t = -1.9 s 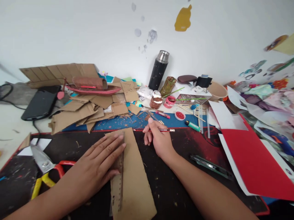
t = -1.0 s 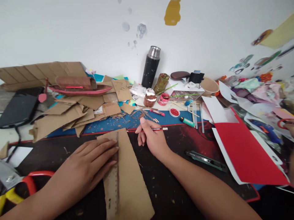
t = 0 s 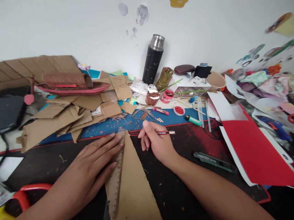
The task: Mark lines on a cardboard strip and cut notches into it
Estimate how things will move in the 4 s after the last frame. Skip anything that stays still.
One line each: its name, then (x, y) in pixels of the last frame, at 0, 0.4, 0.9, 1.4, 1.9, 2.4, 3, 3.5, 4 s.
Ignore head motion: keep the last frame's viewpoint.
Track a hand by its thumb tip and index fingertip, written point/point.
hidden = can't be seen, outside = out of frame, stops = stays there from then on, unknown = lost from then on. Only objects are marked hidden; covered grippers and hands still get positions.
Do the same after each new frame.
red pencil: (155, 133) (153, 133) (153, 134) (152, 135) (152, 135) stops
right hand: (143, 118)/(140, 137) (142, 119)/(139, 138) (141, 120)/(139, 139) (141, 120)/(138, 139) (140, 121)/(138, 141) (139, 123)/(137, 141) (138, 124)/(136, 141) (138, 125)/(135, 139) (136, 125)/(134, 139)

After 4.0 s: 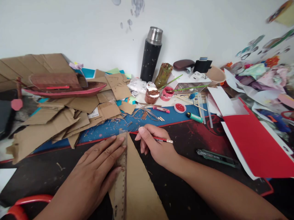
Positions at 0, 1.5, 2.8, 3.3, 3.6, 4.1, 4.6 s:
red pencil: (153, 137) (152, 137) (153, 144) stops
right hand: (138, 126)/(136, 140) (137, 128)/(136, 142) (136, 133)/(139, 154) stops

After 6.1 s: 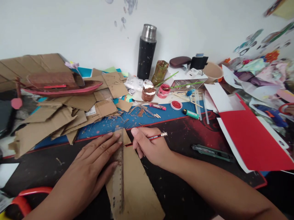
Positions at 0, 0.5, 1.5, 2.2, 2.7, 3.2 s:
clear plastic ruler: (118, 173) (120, 172) (119, 158) (117, 155) (117, 155) (71, 140)
red pencil: (147, 139) (147, 139) (153, 127) (151, 128) (151, 125) (151, 124)
left hand: (117, 164)/(124, 142) (115, 163)/(119, 146) (120, 165)/(110, 161) (112, 158)/(112, 155) (110, 159)/(111, 160) (80, 136)/(78, 139)
right hand: (130, 128)/(133, 149) (132, 127)/(134, 147) (140, 115)/(139, 130) (140, 116)/(139, 131) (139, 113)/(138, 128) (140, 114)/(137, 127)

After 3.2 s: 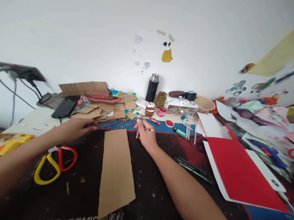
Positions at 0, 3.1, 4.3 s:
clear plastic ruler: (94, 126) (95, 133) (95, 133)
red pencil: (144, 128) (128, 126) (128, 126)
scissors with red and yellow handles: (55, 156) (40, 150) (128, 123)
left hand: (100, 125)/(97, 129) (46, 126)/(20, 145) (132, 109)/(121, 114)
right hand: (137, 118)/(134, 129) (126, 134)/(129, 139) (126, 129)/(124, 126)

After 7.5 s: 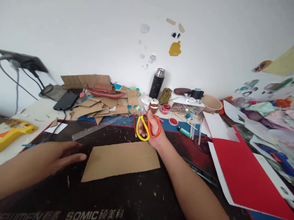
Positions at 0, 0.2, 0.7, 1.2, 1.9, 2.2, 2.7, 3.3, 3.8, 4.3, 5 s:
brown cardboard strip: (122, 159) (122, 159) (122, 159) (128, 156) (116, 149) (108, 148) stops
clear plastic ruler: (96, 128) (96, 128) (97, 127) (138, 186) (123, 163) (119, 151) (119, 151) (120, 149) (121, 151) stops
scissors with red and yellow handles: (145, 119) (142, 119) (142, 119) (146, 123) (141, 122) (140, 123) stops
left hand: (88, 151)/(81, 148) (89, 134)/(86, 132) (93, 131)/(85, 133) (119, 181)/(126, 179) (103, 158)/(110, 156) (109, 155)/(102, 160) (108, 172)/(117, 158) (118, 183)/(123, 157) (112, 186)/(117, 157) (109, 185)/(114, 161) (111, 186)/(116, 161)
right hand: (148, 108)/(138, 118) (144, 110)/(138, 124) (141, 112)/(135, 119) (138, 114)/(140, 116) (143, 126)/(142, 120) (143, 127)/(142, 123) (135, 124)/(135, 127) (135, 128)/(134, 129) stops

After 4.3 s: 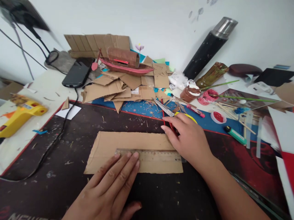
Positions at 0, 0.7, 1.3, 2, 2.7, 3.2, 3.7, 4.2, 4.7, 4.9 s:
left hand: (136, 194)/(141, 165) (138, 194)/(143, 164) (142, 200)/(144, 162) (141, 202)/(144, 163) (136, 193)/(144, 163) (136, 192)/(145, 164) (135, 191)/(145, 164) (134, 190)/(145, 164) (136, 191)/(146, 164) (137, 191)/(147, 163)

